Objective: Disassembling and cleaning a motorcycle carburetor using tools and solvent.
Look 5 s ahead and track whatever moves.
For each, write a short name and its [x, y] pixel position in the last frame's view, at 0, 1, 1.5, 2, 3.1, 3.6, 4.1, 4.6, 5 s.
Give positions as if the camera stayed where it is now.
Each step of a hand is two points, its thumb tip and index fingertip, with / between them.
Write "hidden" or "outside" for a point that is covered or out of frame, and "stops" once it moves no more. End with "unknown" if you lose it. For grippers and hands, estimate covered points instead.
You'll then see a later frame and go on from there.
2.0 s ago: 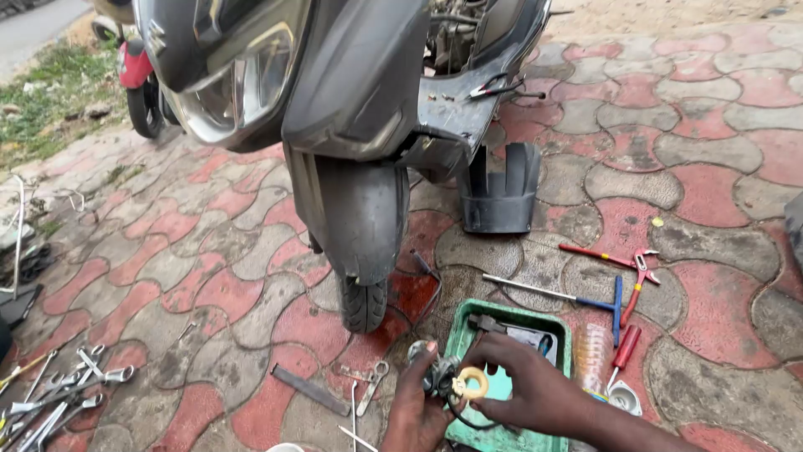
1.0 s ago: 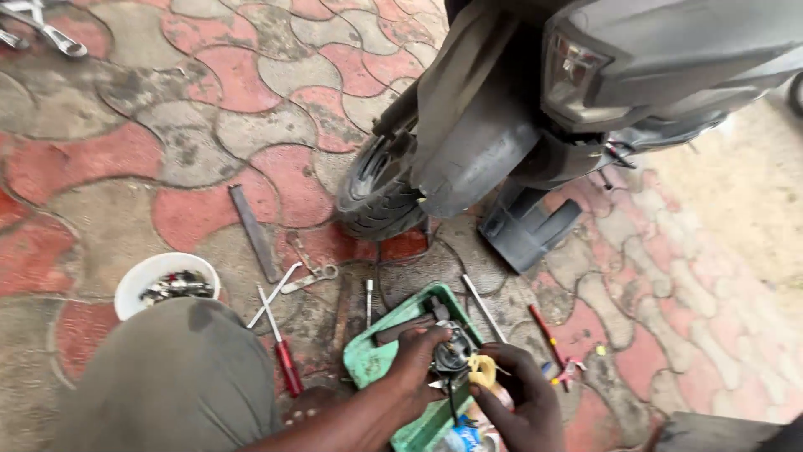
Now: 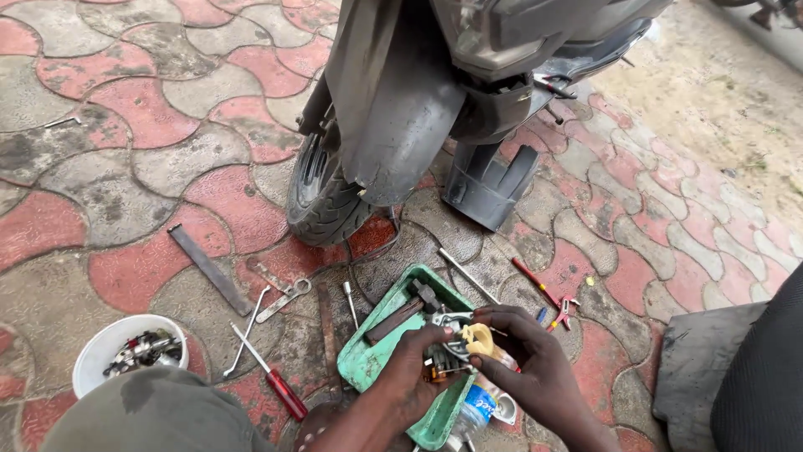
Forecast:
metal carburetor body: [447, 352] [446, 354] [452, 363] [453, 361] [450, 365] [451, 365] [450, 365] [450, 369] [448, 372]
yellow plastic carburetor float: [478, 339] [474, 342] [479, 345] [477, 344] [468, 344] [471, 347] stops
left hand: [447, 329]/[456, 334] [431, 320]/[454, 336] [439, 328]/[454, 341] [441, 328]/[455, 346] [440, 326]/[470, 342] [441, 328]/[464, 347] [442, 328]/[463, 346] stops

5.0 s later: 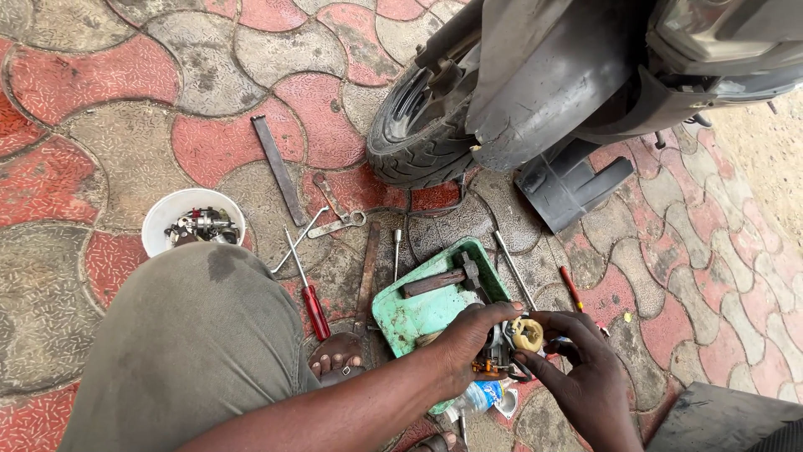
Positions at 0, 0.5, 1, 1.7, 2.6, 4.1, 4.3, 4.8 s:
metal carburetor body: [499, 347] [500, 350] [499, 349] [495, 340] [492, 322] [478, 269] [483, 269] [485, 259]
yellow plastic carburetor float: [527, 334] [527, 335] [527, 335] [522, 329] [506, 308] [493, 258] [499, 258] [499, 249]
left hand: [516, 305]/[521, 333] [519, 321]/[508, 324] [518, 328]/[504, 324] [514, 319]/[497, 320] [507, 302]/[497, 307] [492, 245]/[483, 252] [496, 247]/[484, 250] [497, 238]/[492, 242]
right hand: [520, 355]/[533, 318] [519, 355]/[533, 320] [520, 358]/[532, 322] [523, 344]/[534, 313] [663, 326]/[749, 298] [524, 374]/[530, 321] [526, 372]/[529, 323] [496, 367]/[496, 343]

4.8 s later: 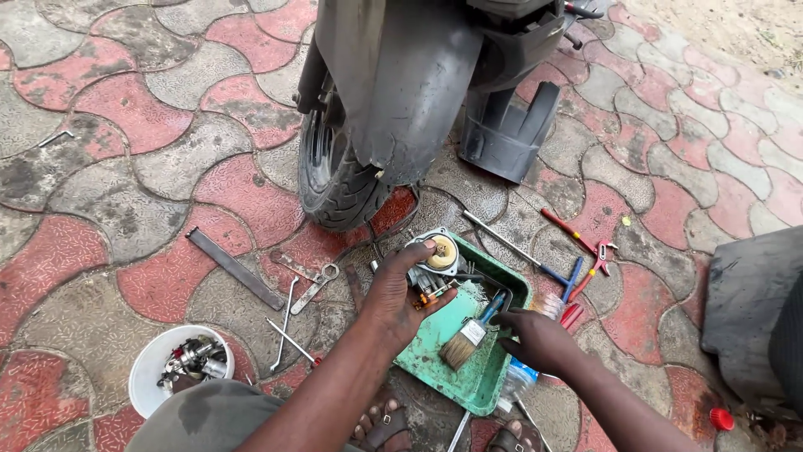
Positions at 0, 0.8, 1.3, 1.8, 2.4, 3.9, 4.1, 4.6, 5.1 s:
metal carburetor body: [432, 269] [427, 267] [425, 256] [425, 258] [431, 253] [433, 263] [433, 268] [407, 271] [426, 279]
yellow plastic carburetor float: [439, 252] [434, 250] [431, 242] [431, 242] [436, 240] [442, 248] [444, 251] [416, 254] [433, 257]
left hand: [429, 248]/[433, 247] [429, 247]/[430, 247] [419, 237]/[426, 241] [423, 236]/[425, 240] [428, 234]/[426, 240] [432, 243]/[426, 242] [433, 243]/[429, 241] [408, 249]/[410, 255] [425, 257]/[426, 258]
right hand: [503, 343]/[494, 320] [499, 303]/[502, 291] [463, 289]/[475, 268] [490, 303]/[495, 282] [494, 297]/[498, 289] [516, 317]/[503, 280] [536, 306]/[530, 282] [526, 329]/[519, 314] [619, 382]/[611, 350]

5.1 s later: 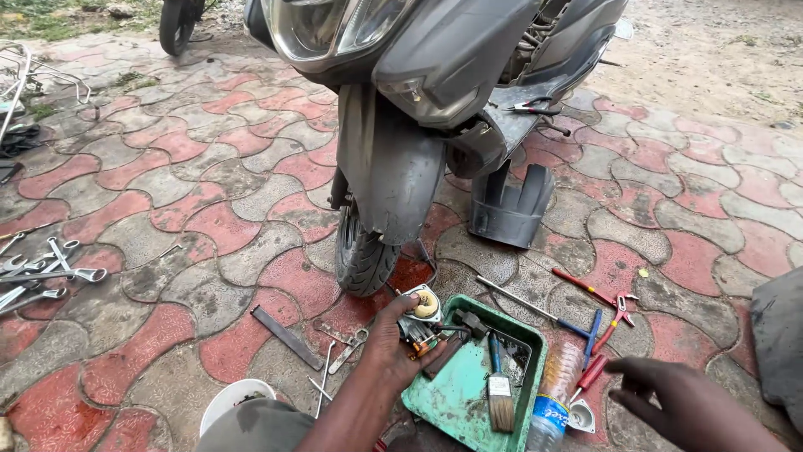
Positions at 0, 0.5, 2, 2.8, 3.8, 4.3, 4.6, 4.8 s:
metal carburetor body: [420, 321] [446, 333] [430, 331] [429, 318] [446, 354] [460, 356] stops
yellow plastic carburetor float: [424, 303] [450, 310] [435, 314] [434, 303] [450, 339] [460, 353] stops
left hand: [414, 302]/[422, 306] [434, 308]/[438, 309] [422, 309]/[429, 313] [421, 296]/[429, 304] [435, 333]/[448, 332] [448, 362]/[458, 360] unknown
right hand: [615, 403]/[606, 375] [564, 421]/[554, 379] [615, 318]/[615, 319] [585, 397]/[595, 399] [576, 342]/[587, 342] [505, 329]/[505, 308] unknown

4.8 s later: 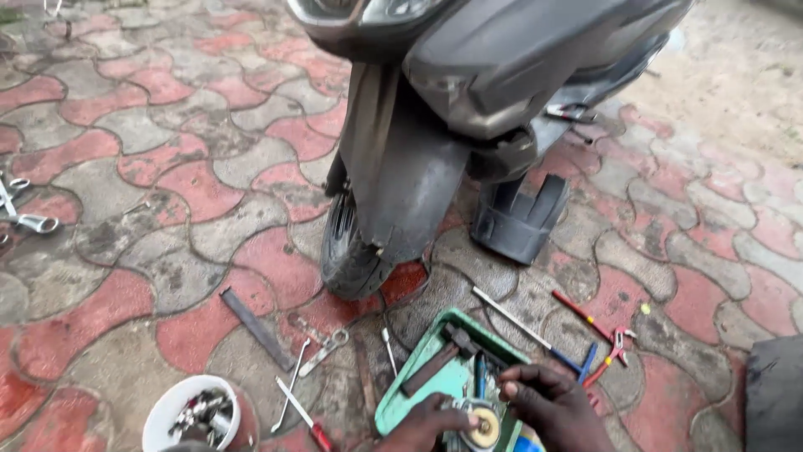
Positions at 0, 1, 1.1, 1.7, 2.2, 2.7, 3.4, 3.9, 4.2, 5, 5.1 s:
metal carburetor body: [466, 410] [472, 443] [474, 444] [475, 450] [472, 449] [471, 445] [471, 433] [466, 427] [474, 429] stops
yellow plastic carburetor float: [470, 406] [489, 436] [489, 438] [490, 442] [487, 443] [485, 438] [483, 422] [479, 419] [489, 414] stops
small metal float pin: [498, 383] [490, 402] [491, 403] [489, 401] [486, 404] [484, 401] hidden hidden hidden hidden hidden
right hand: [511, 393]/[506, 387] [497, 404]/[496, 398] [497, 406]/[496, 400] [496, 406]/[493, 401] [494, 405]/[488, 400] [495, 402]/[490, 394] [480, 448]/[480, 383] [481, 450]/[484, 382] [472, 447]/[482, 377] [467, 439]/[482, 373] [469, 439]/[482, 375]

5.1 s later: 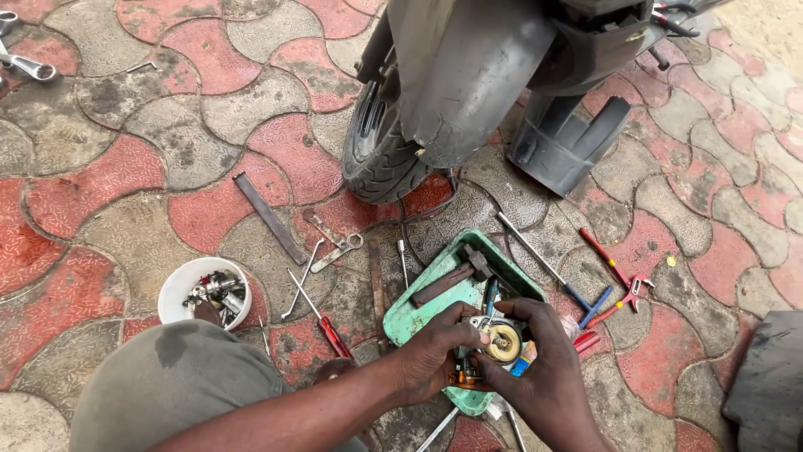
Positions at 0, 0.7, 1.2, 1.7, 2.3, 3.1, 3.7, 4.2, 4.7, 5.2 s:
metal carburetor body: [484, 352] [481, 355] [480, 357] [486, 352] [487, 351] [474, 325] [475, 311] [502, 316] outside hidden
yellow plastic carburetor float: [502, 343] [500, 347] [499, 348] [507, 345] [508, 344] [482, 313] [485, 301] [525, 367] outside hidden
left hand: [483, 338]/[485, 322] [478, 333]/[481, 327] [473, 328]/[481, 330] [470, 337]/[484, 325] [471, 336]/[483, 325] [457, 273]/[486, 300] [466, 263]/[486, 281] [531, 340]/[506, 320] outside/[799, 271] unknown
right hand: [480, 363]/[504, 305] [477, 364]/[498, 314] [474, 366]/[499, 310] [483, 354]/[499, 322] [489, 351]/[502, 322] [631, 323]/[630, 340] [552, 343]/[573, 317] [539, 361]/[536, 319] [788, 437]/outside unknown

